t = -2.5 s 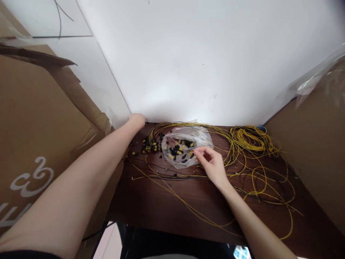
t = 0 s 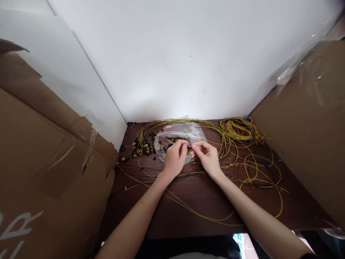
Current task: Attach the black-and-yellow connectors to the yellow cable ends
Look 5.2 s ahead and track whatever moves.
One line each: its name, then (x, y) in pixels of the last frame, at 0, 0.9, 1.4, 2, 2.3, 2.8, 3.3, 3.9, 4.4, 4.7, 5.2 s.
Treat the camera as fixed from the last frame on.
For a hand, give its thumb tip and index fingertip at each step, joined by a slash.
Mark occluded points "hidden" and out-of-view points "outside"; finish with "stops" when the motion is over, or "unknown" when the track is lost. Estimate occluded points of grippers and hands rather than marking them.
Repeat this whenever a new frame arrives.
right hand: (192, 146)/(192, 146) (189, 145)/(189, 147) (191, 144)/(191, 146) (192, 148)/(191, 152) (191, 148)/(191, 152) (192, 149)/(192, 153) (192, 149)/(192, 153) (192, 149)/(193, 153) (192, 150)/(192, 154) (191, 149)/(191, 153) (191, 148)/(190, 146)

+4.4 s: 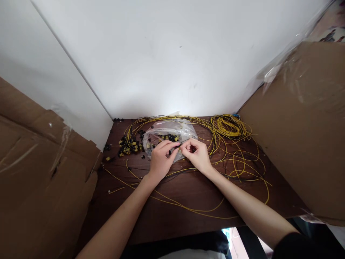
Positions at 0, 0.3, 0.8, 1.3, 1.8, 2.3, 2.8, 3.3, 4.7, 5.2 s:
right hand: (182, 148)/(183, 151) (181, 146)/(182, 150) (181, 146)/(180, 144) (181, 146)/(181, 146) (183, 146)/(181, 145) (183, 145)/(181, 147) (181, 147)/(180, 147) (182, 146)/(180, 145) (185, 144)/(187, 144) (186, 143)/(185, 141)

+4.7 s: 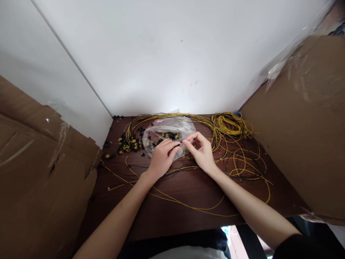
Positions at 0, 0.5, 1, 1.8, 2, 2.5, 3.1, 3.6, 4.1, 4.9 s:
thin yellow and black cable: (183, 141) (184, 139) (181, 143) (180, 142) (180, 142) (189, 134) (181, 142) (187, 136) (189, 135) (183, 143)
right hand: (185, 141)/(187, 142) (186, 140)/(185, 139) (182, 145)/(181, 146) (185, 144)/(180, 141) (183, 147)/(178, 145) (192, 136)/(189, 135) (184, 144)/(181, 143) (190, 138)/(188, 137) (193, 140)/(193, 130) (184, 145)/(182, 145)

